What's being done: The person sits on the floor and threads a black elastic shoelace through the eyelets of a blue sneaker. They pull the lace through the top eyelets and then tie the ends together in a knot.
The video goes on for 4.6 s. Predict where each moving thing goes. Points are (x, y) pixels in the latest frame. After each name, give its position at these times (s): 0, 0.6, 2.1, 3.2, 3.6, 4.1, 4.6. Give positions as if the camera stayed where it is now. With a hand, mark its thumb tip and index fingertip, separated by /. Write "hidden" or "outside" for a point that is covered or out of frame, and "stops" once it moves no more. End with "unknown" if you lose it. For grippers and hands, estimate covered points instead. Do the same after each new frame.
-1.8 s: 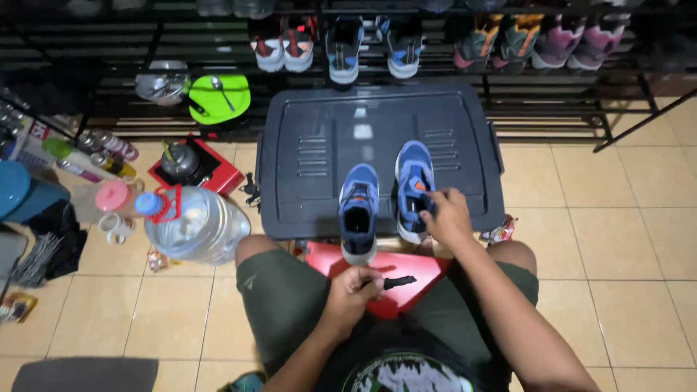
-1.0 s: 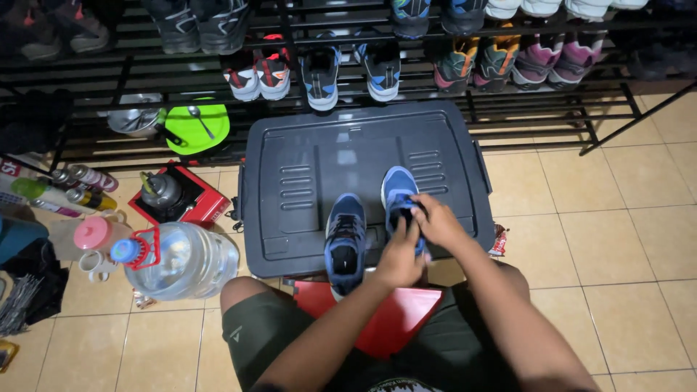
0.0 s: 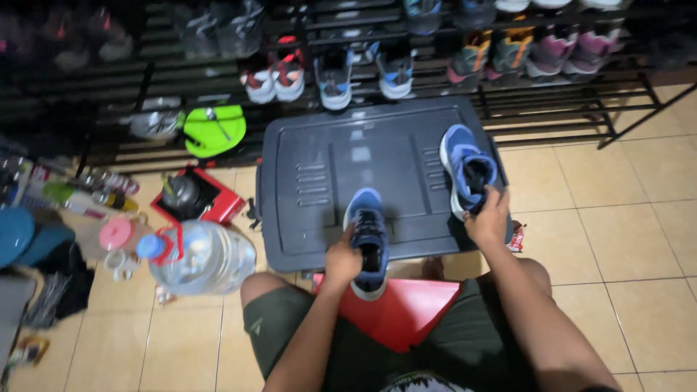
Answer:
blue sneaker with black laces: (367, 241) (387, 266) (403, 290) (396, 289) (394, 296) (395, 297) (390, 291)
long black shoelace: (367, 223) (387, 259) (406, 288) (401, 294) stops
left hand: (357, 249)/(352, 227) (378, 293)/(376, 266) (397, 310)/(392, 307) (403, 303)/(396, 296) (405, 308)/(401, 305) (384, 299)/(386, 297) (396, 314)/(395, 299)
right hand: (465, 215)/(487, 188) (402, 283)/(397, 275) (415, 322)/(421, 320) (429, 323)/(432, 320) (406, 316)/(411, 315) (429, 321)/(431, 320) (457, 304)/(453, 303)

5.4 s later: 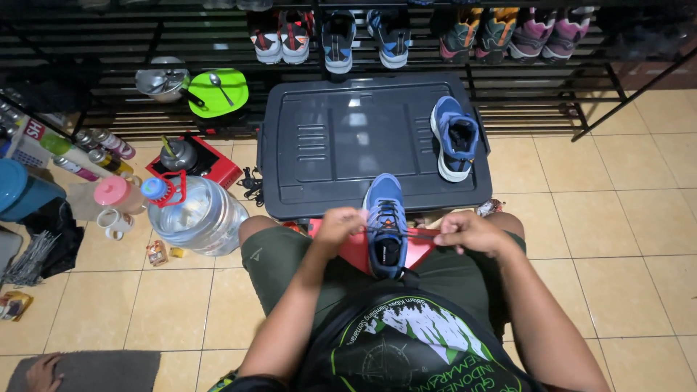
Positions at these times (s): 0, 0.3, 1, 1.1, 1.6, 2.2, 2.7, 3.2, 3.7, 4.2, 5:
blue sneaker with black laces: (386, 223) (386, 223) (386, 223) (386, 223) (388, 222) (383, 211) (386, 223) (380, 231) (380, 236) (386, 234) (389, 243)
long black shoelace: (390, 225) (388, 223) (388, 221) (386, 218) (394, 211) (415, 205) (419, 212) (410, 209) (405, 214) (418, 208) (426, 221)
left hand: (366, 218)/(365, 221) (372, 224)/(370, 220) (351, 206)/(354, 209) (346, 190)/(347, 201) (353, 212)/(337, 217) (385, 219)/(371, 224) (369, 218)/(392, 222) (363, 206)/(391, 218) (363, 220)/(395, 227) (364, 221)/(396, 223) (373, 237)/(398, 238)
right hand: (438, 242)/(443, 238) (450, 233)/(449, 232) (450, 227)/(456, 226) (413, 231)/(417, 216) (410, 230)/(405, 214) (487, 177)/(481, 172) (540, 153)/(535, 161) (495, 186)/(482, 168) (406, 246)/(411, 215) (620, 207)/(628, 205) (428, 240)/(420, 232)

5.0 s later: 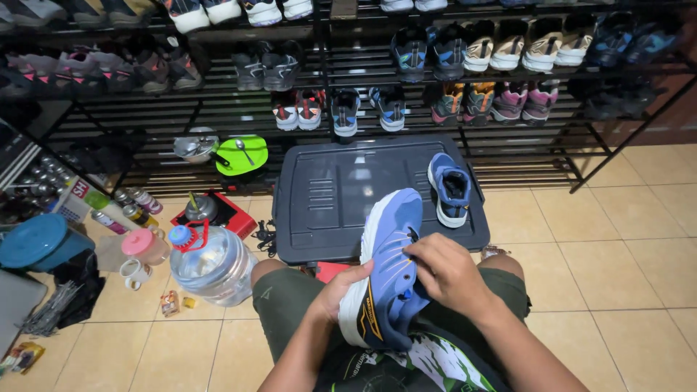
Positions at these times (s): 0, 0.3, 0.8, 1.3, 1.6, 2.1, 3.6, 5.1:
long black shoelace: (413, 242) (426, 254) (423, 250) (424, 248) (428, 254) (422, 249) (430, 258) (420, 255)
left hand: (372, 265)/(396, 268) (379, 264)/(400, 274) (381, 261)/(401, 276) (393, 256)/(413, 274) (381, 264)/(402, 277) (380, 262)/(402, 274) (381, 267)/(404, 278) (370, 267)/(383, 265)
right hand: (415, 259)/(408, 251) (442, 250)/(437, 241) (429, 257)/(426, 251) (428, 265)/(424, 258) (465, 229)/(462, 228) (427, 266)/(423, 260) (467, 237)/(463, 226) (428, 274)/(430, 256)

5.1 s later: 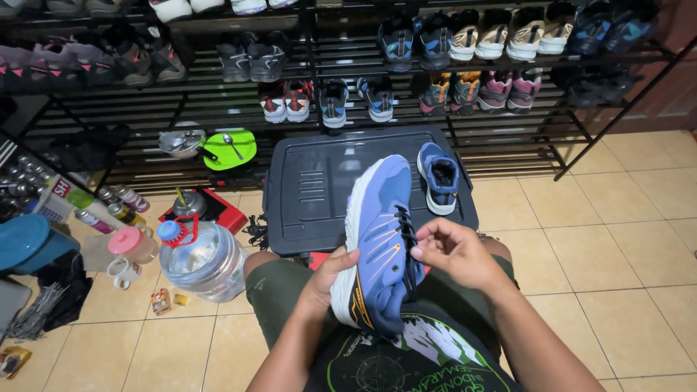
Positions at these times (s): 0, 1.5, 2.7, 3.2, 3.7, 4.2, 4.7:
left hand: (359, 251)/(373, 249) (359, 252)/(383, 250) (357, 248)/(384, 248) (358, 256)/(384, 251) (358, 258)/(379, 253) (367, 257)/(384, 256) (371, 256)/(386, 260)
right hand: (416, 255)/(418, 238) (428, 258)/(428, 246) (427, 257)/(422, 246) (465, 238)/(469, 244) (439, 250)/(430, 244) (405, 238)/(407, 232) (422, 237)/(416, 225)

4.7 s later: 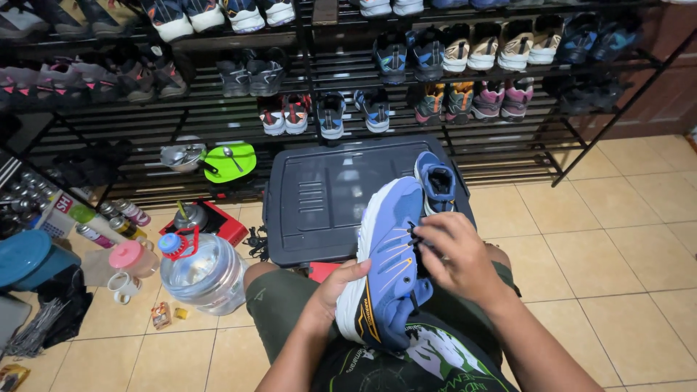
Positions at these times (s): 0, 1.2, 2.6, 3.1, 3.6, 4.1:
long black shoelace: (414, 237) (417, 239) (414, 236) (421, 240) (415, 235) (426, 246)
right hand: (421, 244)/(415, 232) (457, 211)/(451, 213) (414, 247)/(410, 243) (463, 209)/(462, 210) (417, 244)/(412, 235) (521, 188)/(517, 186)

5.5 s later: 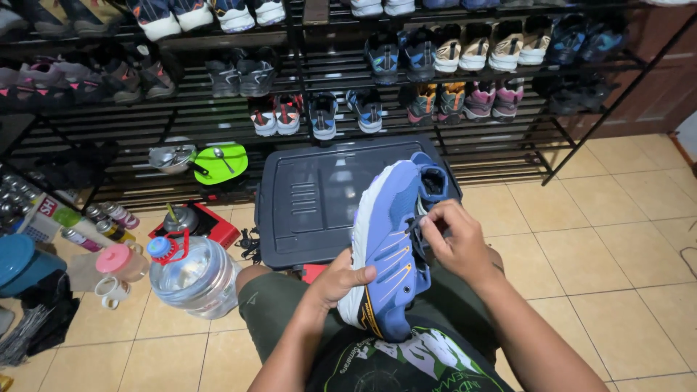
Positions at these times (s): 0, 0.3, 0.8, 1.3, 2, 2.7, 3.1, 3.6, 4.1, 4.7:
right hand: (425, 218)/(428, 220) (418, 225)/(423, 238) (414, 233)/(419, 241) (417, 231)/(421, 243) (429, 219)/(429, 228) (437, 215)/(437, 218) (413, 237)/(414, 237) (464, 205)/(466, 210) (460, 203)/(460, 211) (405, 254)/(411, 209)

